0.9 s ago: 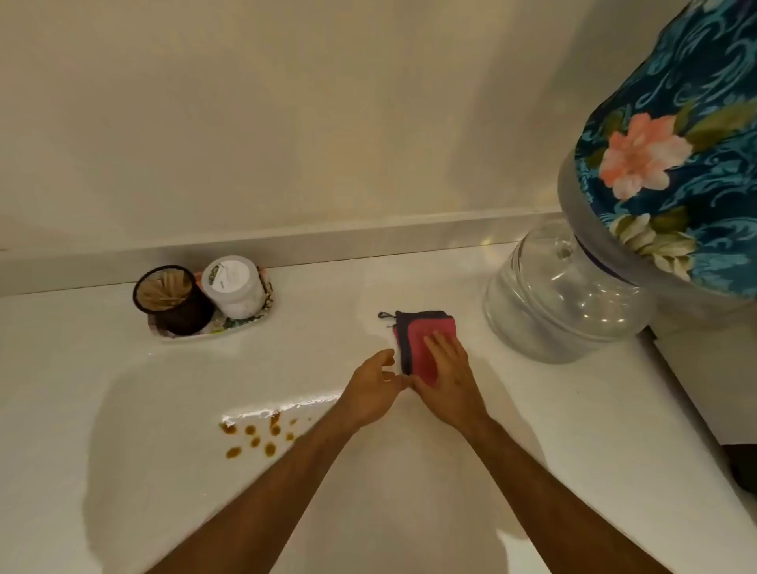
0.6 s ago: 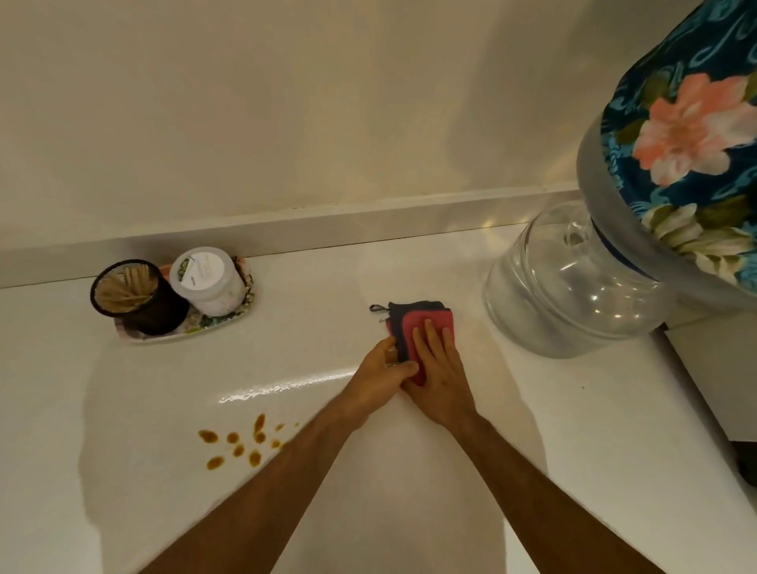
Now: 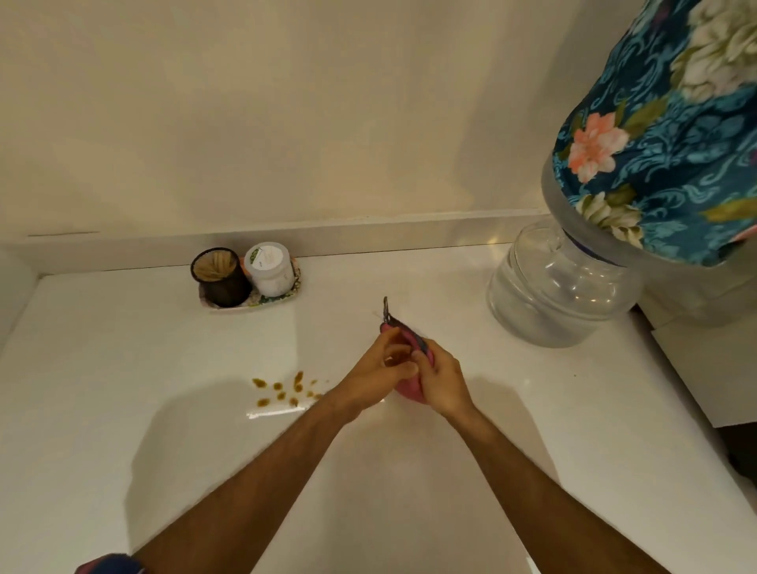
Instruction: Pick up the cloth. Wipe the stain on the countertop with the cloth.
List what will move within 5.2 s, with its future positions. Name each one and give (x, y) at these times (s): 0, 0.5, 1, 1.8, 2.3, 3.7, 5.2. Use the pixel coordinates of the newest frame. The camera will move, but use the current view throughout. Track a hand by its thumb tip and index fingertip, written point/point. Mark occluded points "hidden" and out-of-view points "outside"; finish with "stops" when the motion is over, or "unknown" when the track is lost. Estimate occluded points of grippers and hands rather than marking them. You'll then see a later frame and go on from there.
red and gray cloth: (408, 355) (384, 414) (361, 422) (322, 414) (317, 343) (336, 418) (361, 344)
left hand: (412, 375)/(417, 342) (311, 428)/(307, 388) (229, 444)/(208, 396) (228, 443)/(209, 395) (231, 441)/(211, 393) (208, 446)/(207, 397) (227, 438)/(214, 395)
right hand: (418, 354)/(406, 341) (399, 405)/(388, 391) (337, 450)/(350, 413) (304, 445)/(309, 409) (295, 366)/(302, 338) (327, 460)/(320, 426) (332, 359)/(345, 333)

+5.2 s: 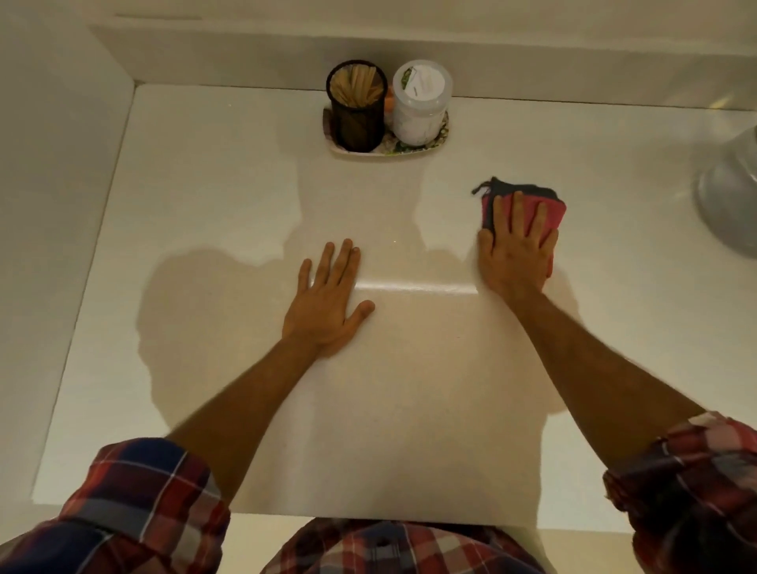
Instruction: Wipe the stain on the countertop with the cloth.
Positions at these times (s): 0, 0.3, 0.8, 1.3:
red and gray cloth: (523, 220) (379, 236) (501, 313) (603, 325)
left hand: (369, 300)/(352, 252) (369, 299)/(342, 246) (368, 301)/(335, 252) (498, 330)/(479, 284)
right hand: (482, 233)/(500, 203) (353, 273)/(352, 238) (489, 351)/(489, 308) (626, 326)/(609, 299)

